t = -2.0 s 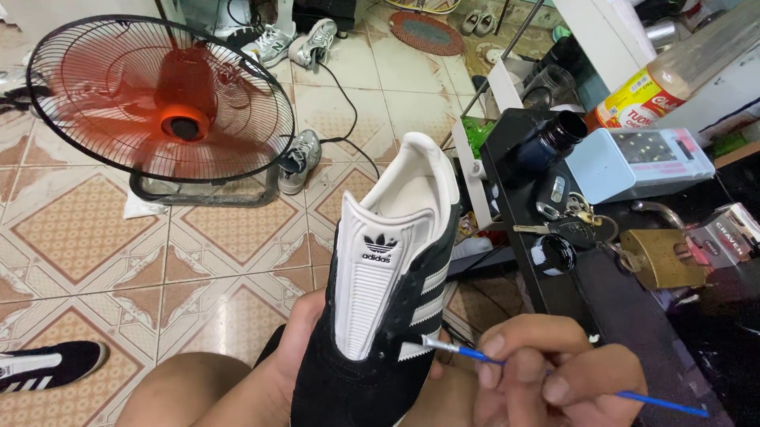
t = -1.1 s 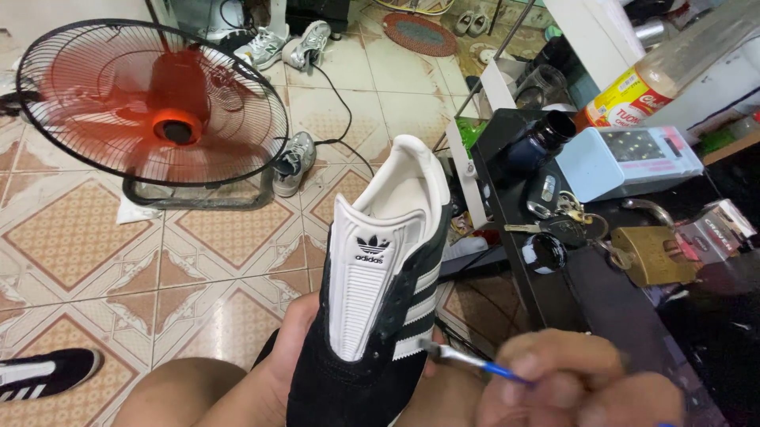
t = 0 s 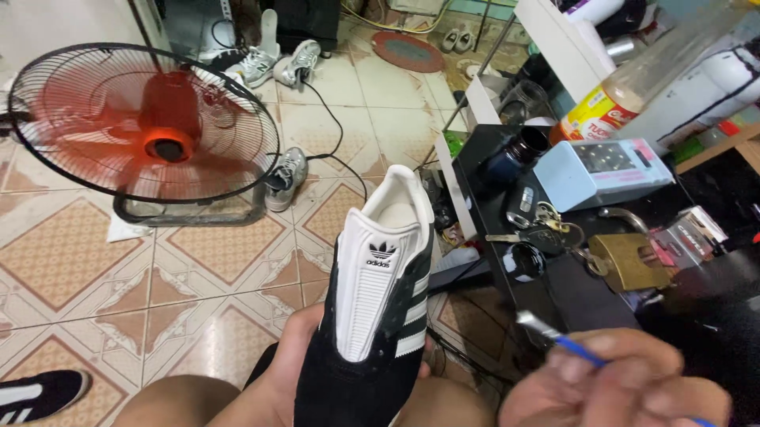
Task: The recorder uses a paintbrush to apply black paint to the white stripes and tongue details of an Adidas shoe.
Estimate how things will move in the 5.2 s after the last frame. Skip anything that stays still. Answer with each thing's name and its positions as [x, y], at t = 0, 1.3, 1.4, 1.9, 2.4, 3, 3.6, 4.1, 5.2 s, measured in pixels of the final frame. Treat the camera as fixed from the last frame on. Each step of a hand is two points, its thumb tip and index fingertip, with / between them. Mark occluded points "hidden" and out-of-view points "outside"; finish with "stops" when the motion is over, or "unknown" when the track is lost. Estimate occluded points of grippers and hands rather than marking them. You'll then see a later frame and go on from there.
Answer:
black Adidas sneaker with white stripes: [374, 306] [369, 291] [369, 291] [366, 289] [370, 293] [368, 292] [371, 291] [370, 292] [369, 298]
blue-handled paintbrush: [612, 369] [503, 358] [498, 358] [501, 360] [627, 362] [676, 336] [508, 345] [512, 360] [662, 332]
left hand: [355, 300]/[418, 322] [342, 292]/[401, 312] [343, 292]/[403, 313] [344, 289]/[405, 312] [353, 292]/[414, 297] [351, 292]/[413, 297] [353, 286]/[415, 318] [349, 289]/[412, 317] [355, 298]/[415, 307]
right hand: [644, 378]/[653, 387] [479, 338]/[508, 355] [467, 334]/[499, 352] [475, 331]/[506, 351] [645, 353]/[655, 384] [641, 289]/[669, 323] [490, 325]/[518, 346] [490, 333]/[523, 355] [618, 282]/[649, 316]

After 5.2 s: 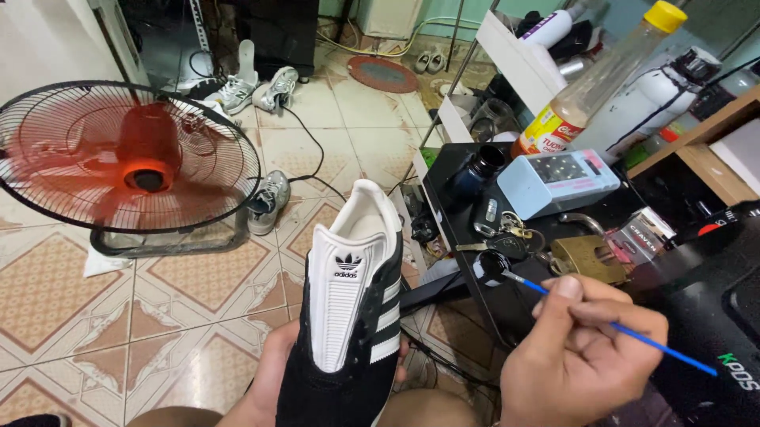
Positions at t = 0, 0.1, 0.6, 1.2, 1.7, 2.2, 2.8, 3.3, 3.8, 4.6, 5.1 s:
blue-handled paintbrush: [606, 321] [599, 311] [537, 353] [483, 351] [487, 357] [485, 359] [618, 329] [614, 326] [491, 346] [483, 343] [536, 357]
left hand: [332, 311]/[389, 316] [333, 310]/[390, 317] [337, 307]/[394, 316] [328, 306]/[391, 329] [331, 301]/[394, 329] [330, 305]/[390, 331] [321, 293]/[371, 306] [322, 298]/[373, 305] [332, 301]/[387, 324] [334, 306]/[387, 334] [330, 301]/[393, 314]
right hand: [567, 278]/[594, 307] [559, 274]/[586, 296] [534, 337]/[562, 358] [469, 329]/[492, 351] [467, 336]/[491, 358] [466, 340]/[495, 357] [587, 293]/[604, 322] [595, 287]/[613, 319] [482, 329]/[505, 353] [469, 323]/[494, 341] [524, 323]/[548, 349]

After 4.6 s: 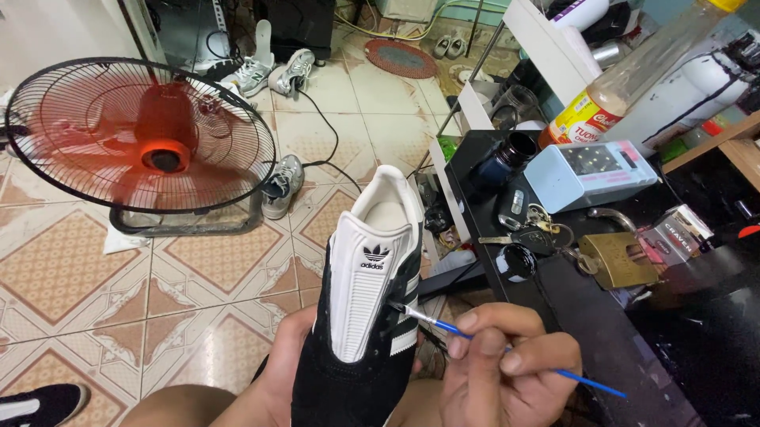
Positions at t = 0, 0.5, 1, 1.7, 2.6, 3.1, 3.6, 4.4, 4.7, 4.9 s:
black Adidas sneaker with white stripes: [366, 302] [364, 305] [366, 307] [368, 304] [370, 309] [365, 310] [371, 314] stops
blue-handled paintbrush: [505, 349] [564, 368] [643, 320] [532, 352] [525, 345] [599, 364] [645, 327] [534, 347] [542, 354] [544, 349]
left hand: [347, 301]/[401, 332] [343, 296]/[408, 312] [349, 303]/[410, 319] [349, 303]/[410, 330] [353, 303]/[412, 336] [344, 314]/[411, 319] [345, 315]/[414, 342] [324, 329]/[393, 328] [314, 327]/[391, 316] [328, 325]/[401, 337]
right hand: [490, 327]/[517, 347] [552, 331]/[577, 360] [598, 275]/[628, 301] [522, 335]/[542, 360] [507, 322]/[530, 349] [603, 332]/[623, 369] [594, 282]/[629, 310] [525, 327]/[547, 353] [533, 328]/[554, 357] [532, 326]/[553, 356]

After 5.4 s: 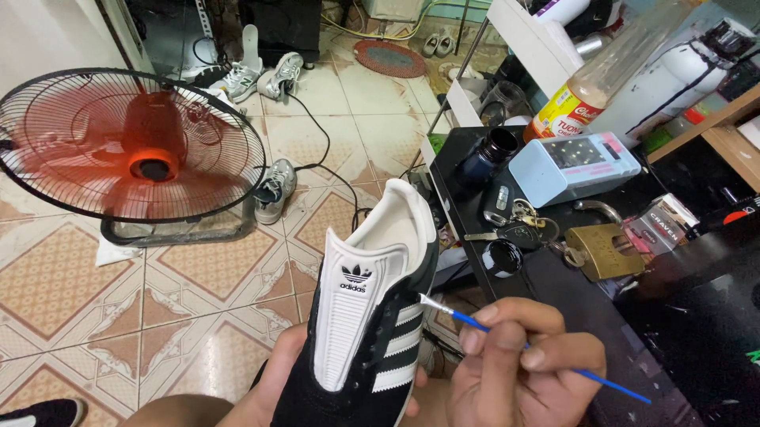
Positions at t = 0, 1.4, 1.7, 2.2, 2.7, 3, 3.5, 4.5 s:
blue-handled paintbrush: [527, 346] [551, 348] [523, 340] [522, 345] [525, 360] [618, 344] [633, 317] [514, 348]
left hand: [326, 317]/[401, 336] [317, 326]/[393, 321] [311, 323]/[393, 327] [313, 327]/[388, 328] [315, 322]/[395, 331] [324, 365]/[363, 304] [324, 316]/[403, 321] [301, 324]/[389, 314]
right hand: [511, 323]/[536, 352] [541, 325]/[572, 351] [511, 314]/[534, 342] [513, 323]/[539, 353] [509, 332]/[544, 358] [618, 331]/[632, 361] [585, 274]/[622, 298] [497, 329]/[526, 349]

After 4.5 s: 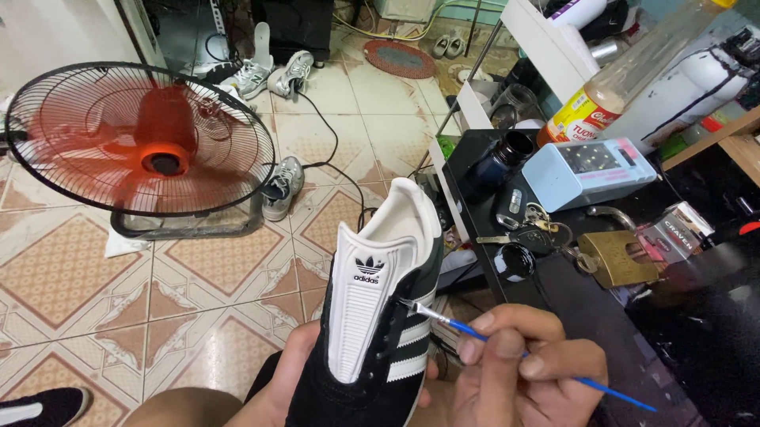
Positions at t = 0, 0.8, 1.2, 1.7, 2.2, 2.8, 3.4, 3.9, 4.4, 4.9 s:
blue-handled paintbrush: [525, 355] [556, 378] [643, 327] [614, 359] [526, 346] [530, 358] [650, 352] [651, 338] [545, 338] [549, 343]
left hand: [310, 325]/[397, 317] [331, 319]/[414, 330] [346, 313]/[411, 316] [339, 313]/[418, 311] [343, 388]/[367, 304] [344, 395]/[366, 304] [336, 312]/[414, 324] [336, 316]/[420, 320] [366, 330]/[417, 339] [357, 323]/[417, 339]
right hand: [508, 334]/[538, 355] [533, 335]/[567, 363] [595, 281]/[630, 306] [604, 323]/[636, 364] [508, 322]/[534, 344] [513, 334]/[543, 357] [637, 326]/[652, 364] [600, 293]/[630, 323] [535, 319]/[560, 346] [532, 320]/[559, 349]

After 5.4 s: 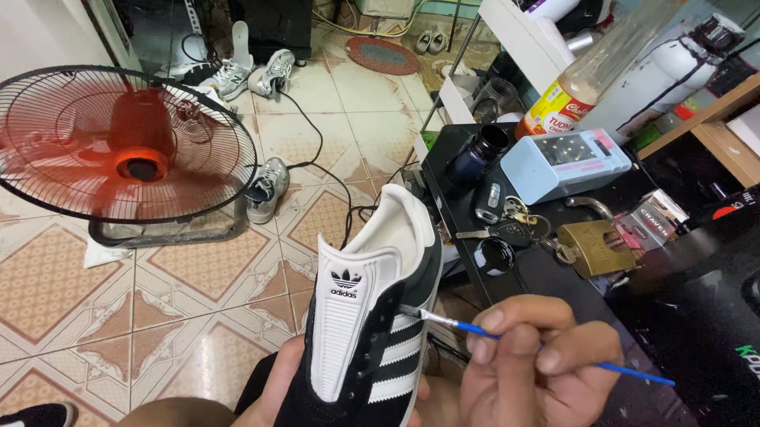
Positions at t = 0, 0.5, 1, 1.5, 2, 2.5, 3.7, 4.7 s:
blue-handled paintbrush: [534, 346] [614, 317] [601, 354] [510, 347] [522, 355] [542, 372] [527, 365] [502, 366]
left hand: [325, 324]/[399, 332] [334, 320]/[406, 330] [336, 318]/[403, 333] [305, 342]/[372, 322] [321, 363]/[366, 321] [320, 315]/[395, 330] [324, 315]/[399, 324] [310, 314]/[393, 326]
right hand: [522, 323]/[544, 352] [569, 272]/[602, 298] [595, 316]/[616, 353] [493, 322]/[518, 348] [504, 328]/[528, 355] [527, 336]/[558, 363] [522, 354]/[551, 361] [482, 344]/[513, 358]

